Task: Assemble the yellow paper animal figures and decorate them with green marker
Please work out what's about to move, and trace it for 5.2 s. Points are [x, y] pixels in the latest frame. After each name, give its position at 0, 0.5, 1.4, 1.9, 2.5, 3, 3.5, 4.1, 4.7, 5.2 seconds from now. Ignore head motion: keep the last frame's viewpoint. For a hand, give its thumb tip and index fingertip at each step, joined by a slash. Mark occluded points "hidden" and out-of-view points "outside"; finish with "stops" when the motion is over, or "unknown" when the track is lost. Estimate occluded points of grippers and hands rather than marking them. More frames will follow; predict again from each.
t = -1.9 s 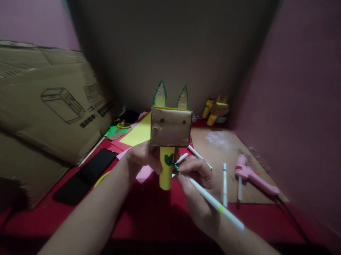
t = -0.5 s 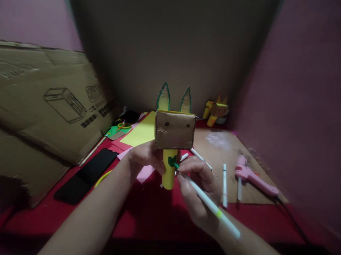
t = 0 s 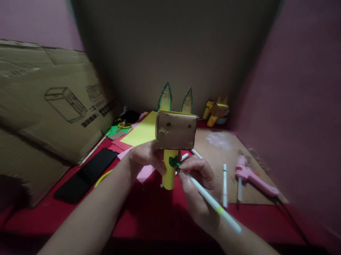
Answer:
green-tipped white marker: [208, 198] [210, 198] [211, 199] [211, 198] [204, 207] [201, 203] [201, 200] stops

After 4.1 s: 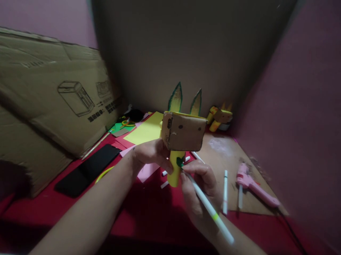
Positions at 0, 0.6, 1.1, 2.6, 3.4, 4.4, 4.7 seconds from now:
green-tipped white marker: [206, 203] [207, 203] [208, 204] [207, 202] [209, 203] [213, 204] [216, 204]
right hand: [186, 175]/[184, 173] [183, 176]/[183, 176] [185, 176]/[184, 178] [185, 174]/[184, 176] [185, 176]/[184, 179] [187, 178]/[187, 181] [188, 181]/[189, 181]

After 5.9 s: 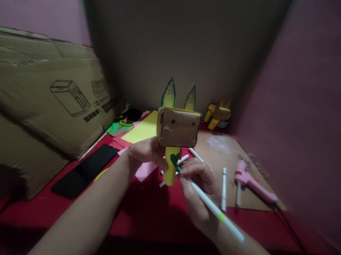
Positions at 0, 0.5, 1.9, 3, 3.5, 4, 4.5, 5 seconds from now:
green-tipped white marker: [210, 204] [210, 203] [212, 203] [212, 202] [212, 203] [210, 202] [212, 202] [217, 200]
right hand: [183, 177]/[183, 179] [183, 177]/[184, 180] [186, 177]/[187, 179] [184, 176]/[186, 179] [181, 178]/[183, 183] [182, 177]/[184, 180] [183, 178]/[184, 182] [190, 175]/[191, 174]

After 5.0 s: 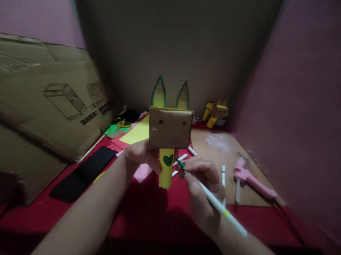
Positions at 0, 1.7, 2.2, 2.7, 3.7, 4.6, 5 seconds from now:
yellow animal figure with cardboard head and green heart: [169, 136] [177, 151] [189, 152] [200, 128] [198, 124] [180, 108] [182, 109]
green-tipped white marker: [213, 198] hidden hidden [209, 144] hidden [226, 160] [218, 165]
left hand: [160, 178]/[175, 159] [167, 199]/[181, 183] [173, 203]/[191, 183] [184, 178]/[194, 165] [197, 165]/[196, 156] [188, 145]/[186, 141] [193, 150]/[191, 140]

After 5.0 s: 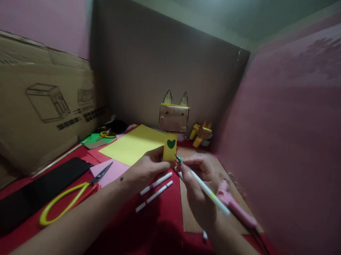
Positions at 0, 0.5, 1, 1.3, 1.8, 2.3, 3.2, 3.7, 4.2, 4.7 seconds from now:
yellow animal figure with cardboard head and green heart: [173, 127] [177, 128] [179, 128] [180, 129] [178, 130] [179, 129] [179, 129] [179, 129] [183, 131] [185, 132]
green-tipped white marker: [202, 184] [206, 187] [205, 187] [205, 187] [203, 188] [207, 187] [205, 188] [208, 189] [205, 190] [203, 189]
left hand: [180, 167]/[178, 157] [186, 168]/[180, 161] [185, 174]/[180, 162] [182, 175]/[179, 163] [180, 172]/[179, 165] [183, 173]/[182, 163] [181, 175]/[181, 163] [183, 175]/[183, 162] [185, 177]/[182, 163] [185, 176]/[180, 165]
right hand: [182, 167]/[183, 165] [184, 169]/[186, 168] [182, 170]/[184, 169] [183, 169]/[184, 169] [181, 171]/[182, 173] [184, 171]/[184, 170] [183, 172]/[184, 172] [184, 174]/[185, 173] [182, 174]/[183, 174] [180, 174]/[181, 174]

